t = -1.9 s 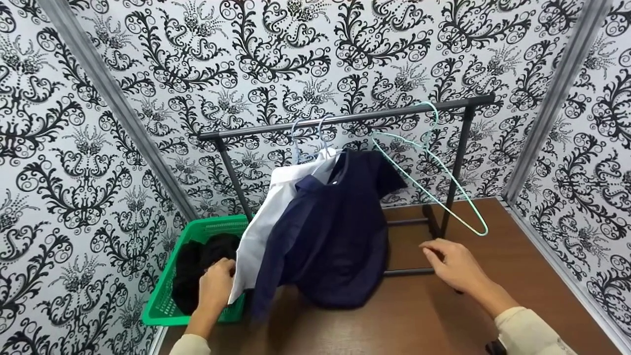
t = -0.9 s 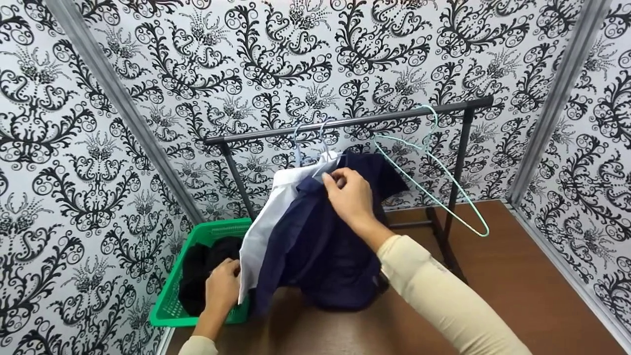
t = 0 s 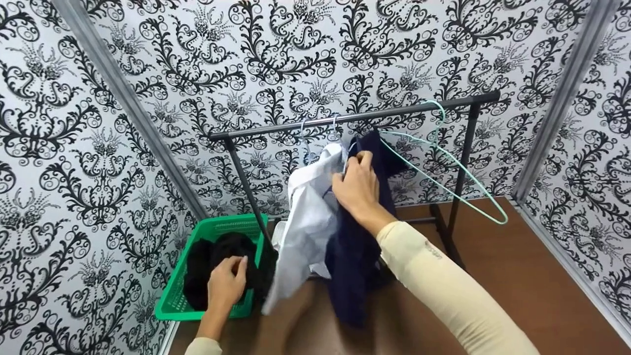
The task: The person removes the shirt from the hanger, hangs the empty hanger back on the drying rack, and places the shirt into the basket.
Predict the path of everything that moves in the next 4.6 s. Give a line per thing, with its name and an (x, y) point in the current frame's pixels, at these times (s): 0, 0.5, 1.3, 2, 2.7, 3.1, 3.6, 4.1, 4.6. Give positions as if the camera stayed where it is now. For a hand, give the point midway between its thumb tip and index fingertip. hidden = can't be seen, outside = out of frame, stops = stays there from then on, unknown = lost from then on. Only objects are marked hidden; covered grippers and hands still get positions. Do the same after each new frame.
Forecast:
navy blue shirt: (359, 233) (386, 252) (395, 232) (412, 242) (407, 248) (400, 249) (399, 251) stops
light blue wire hanger: (347, 161) (372, 158) (394, 171) (415, 206) (403, 219) (394, 221) (387, 225) (382, 227) (380, 228)
left hand: (249, 262) (254, 266) (257, 254) (255, 245) (263, 223) (331, 221) (385, 222) (379, 222) (377, 222)
right hand: (346, 174) (377, 166) (406, 181) (438, 210) (427, 219) (417, 221) (407, 225) (408, 221) (414, 228)

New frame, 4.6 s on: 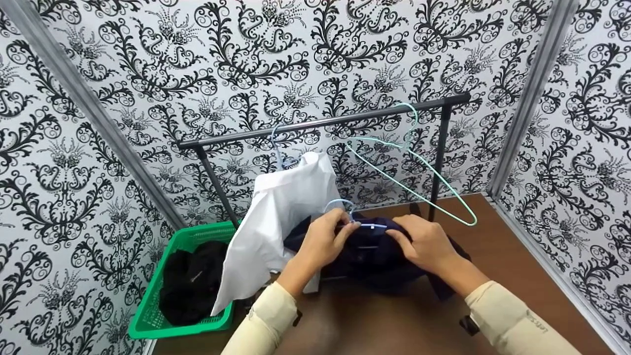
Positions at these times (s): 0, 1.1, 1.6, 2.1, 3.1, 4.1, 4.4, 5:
light blue wire hanger: (359, 232) (352, 233) (344, 232) (343, 230) (340, 227) (335, 227) (334, 228) (329, 230)
left hand: (355, 227) (350, 225) (342, 222) (336, 218) (330, 212) (318, 211) (317, 214) (311, 216)
right hand: (392, 231) (392, 237) (399, 238) (409, 237) (417, 231) (414, 232) (416, 232) (418, 225)

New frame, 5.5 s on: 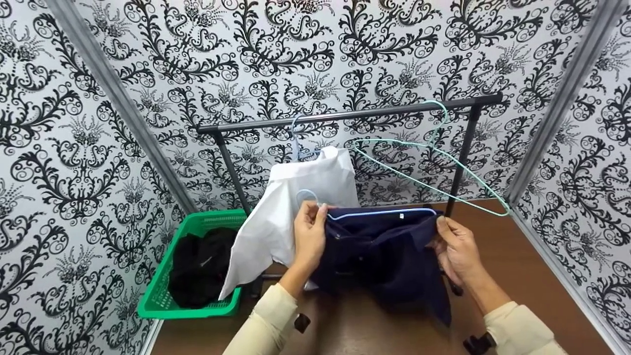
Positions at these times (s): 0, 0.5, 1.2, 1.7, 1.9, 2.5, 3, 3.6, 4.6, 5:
navy blue shirt: (384, 256) (382, 256) (376, 262) (380, 274) (384, 277) (383, 277) (383, 279) (382, 278) stops
light blue wire hanger: (345, 223) (347, 223) (354, 227) (363, 233) (368, 234) (368, 235) (371, 235) (377, 237) (418, 241) (419, 240)
left hand: (327, 210) (326, 209) (331, 209) (353, 216) (362, 218) (368, 219) (367, 222) (369, 231) (349, 232) (348, 231)
right hand: (437, 224) (423, 231) (438, 220) (388, 229) (376, 231) (373, 232) (378, 231) (385, 234) (428, 232) (429, 230)

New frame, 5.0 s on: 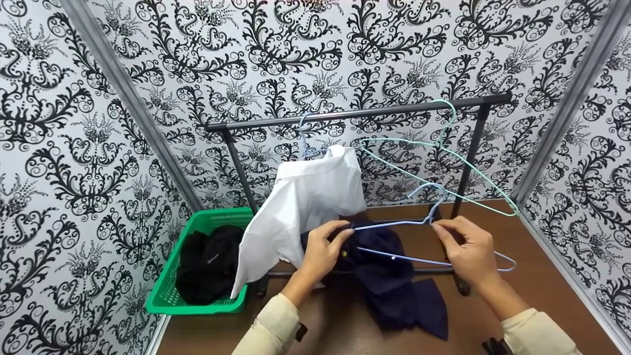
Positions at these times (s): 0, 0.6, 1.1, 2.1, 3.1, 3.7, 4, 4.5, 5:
light blue wire hanger: (426, 239) (429, 235) (448, 214) (407, 157) (398, 157) (395, 157) (394, 161) (394, 170) (399, 170)
left hand: (355, 229) (345, 224) (340, 224) (344, 228) (347, 235) (349, 239) (348, 240) (348, 239) (354, 246)
right hand: (436, 230) (443, 226) (459, 209) (410, 142) (404, 158) (404, 157) (405, 155) (408, 160) (418, 185)

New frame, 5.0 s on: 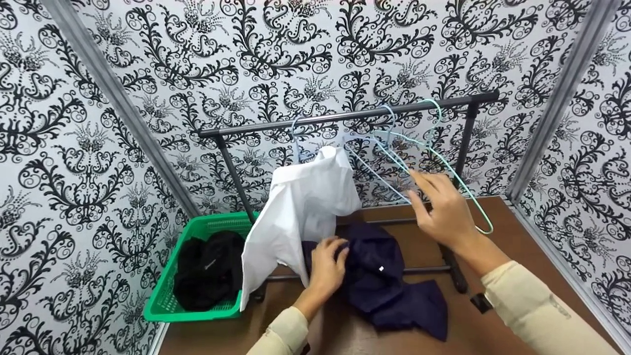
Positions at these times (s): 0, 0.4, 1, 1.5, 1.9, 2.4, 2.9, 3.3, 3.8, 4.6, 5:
navy blue shirt: (381, 279) (380, 278) (376, 277) (372, 278) (354, 270) (317, 273) (267, 269) (223, 261) (196, 264) (203, 266) (203, 266)
left hand: (350, 247) (378, 267) (368, 274) (361, 272) (339, 266) (293, 266) (241, 265) (196, 258) (165, 264) (229, 276) (232, 280)
right hand: (410, 184) (406, 221) (401, 246) (404, 248) (407, 248) (407, 249) (410, 251) (410, 253) (410, 255) (409, 259) (406, 262)

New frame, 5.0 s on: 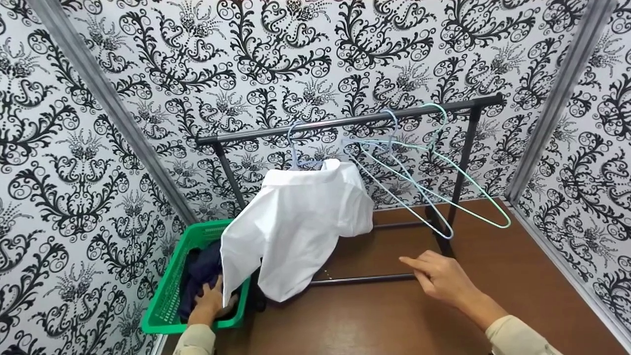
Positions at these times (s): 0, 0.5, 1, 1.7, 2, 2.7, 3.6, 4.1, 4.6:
white shirt: (297, 224) (297, 224) (297, 224) (297, 224) (297, 224) (301, 229) (319, 227) (339, 237) (340, 224)
light blue wire hanger: (296, 165) (296, 165) (296, 165) (296, 165) (296, 165) (296, 165) (311, 161) (332, 161) (341, 153)
left hand: (232, 288) (229, 288) (229, 287) (225, 268) (226, 267) (247, 276) (257, 274) stops
right hand: (410, 267) (412, 269) (413, 274) (414, 269) (397, 261) (287, 215) (316, 213) (363, 201) (378, 189)

